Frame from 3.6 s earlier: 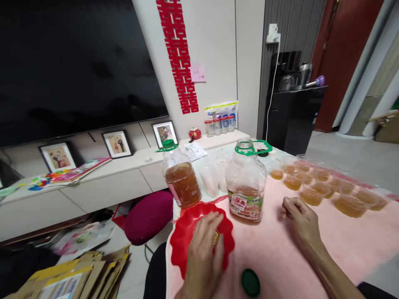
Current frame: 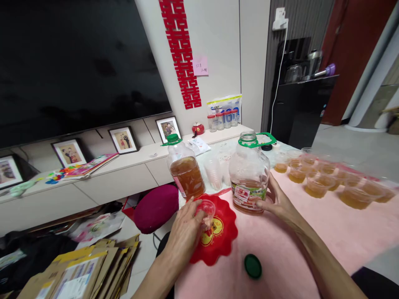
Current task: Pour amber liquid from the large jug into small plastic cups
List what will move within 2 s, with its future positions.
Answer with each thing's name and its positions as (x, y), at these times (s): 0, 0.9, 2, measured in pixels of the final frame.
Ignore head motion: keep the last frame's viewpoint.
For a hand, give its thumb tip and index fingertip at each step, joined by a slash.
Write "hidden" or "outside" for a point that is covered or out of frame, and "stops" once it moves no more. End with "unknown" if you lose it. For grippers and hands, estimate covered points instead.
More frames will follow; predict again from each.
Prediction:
left hand: (204, 219)/(207, 216) (253, 197)/(234, 179) (252, 202)/(234, 188)
right hand: (253, 199)/(262, 167) (249, 204)/(261, 169) (263, 207)/(256, 177)

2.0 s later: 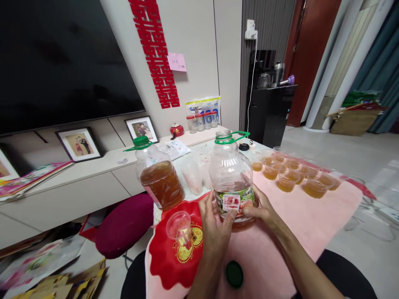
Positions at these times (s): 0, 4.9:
large open clear jug with green handle and label: (231, 181) (257, 235)
left hand: (232, 206)/(214, 192) outside/(279, 242)
right hand: (242, 210)/(234, 179) (294, 273)/(264, 205)

